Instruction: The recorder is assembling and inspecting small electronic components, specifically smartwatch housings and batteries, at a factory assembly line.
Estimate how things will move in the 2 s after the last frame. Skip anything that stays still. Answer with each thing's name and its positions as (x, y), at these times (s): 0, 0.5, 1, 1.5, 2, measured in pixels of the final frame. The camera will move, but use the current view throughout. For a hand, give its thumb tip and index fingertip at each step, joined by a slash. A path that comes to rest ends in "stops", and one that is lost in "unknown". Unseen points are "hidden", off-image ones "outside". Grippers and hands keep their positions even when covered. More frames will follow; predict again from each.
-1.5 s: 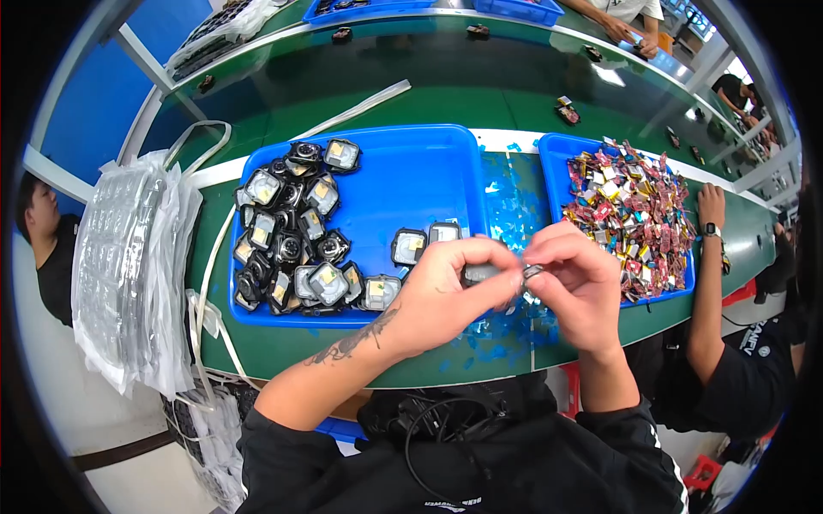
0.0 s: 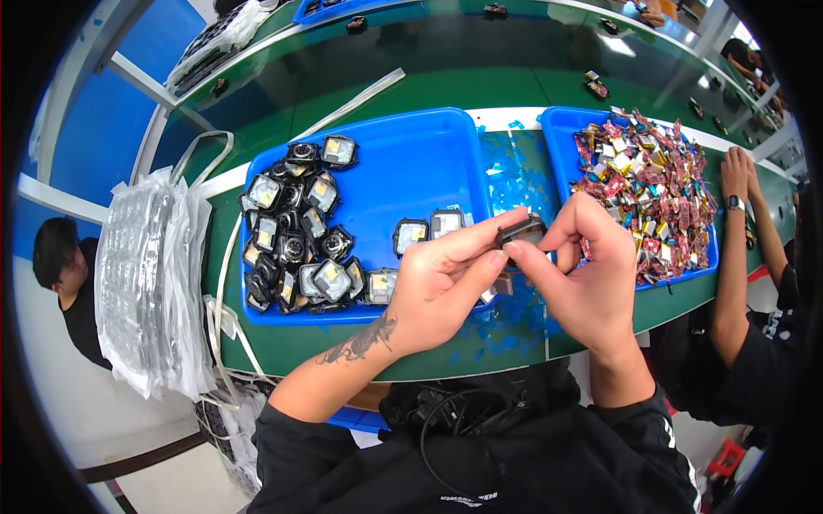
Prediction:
black smartwatch housing with clear face: (521, 233) (502, 207) (512, 229) (519, 243) (510, 255)
red circuit board with wired silver battery: (502, 280) (507, 259) (524, 269) (525, 285) (511, 274)
left hand: (502, 261)/(515, 211) (485, 237)/(514, 218) (506, 266)/(524, 226) (507, 277)/(530, 255) (515, 283)/(517, 271)
right hand: (527, 251)/(549, 251) (543, 258)/(549, 230) (546, 263)/(538, 237) (558, 259)/(550, 255) (537, 265)/(542, 255)

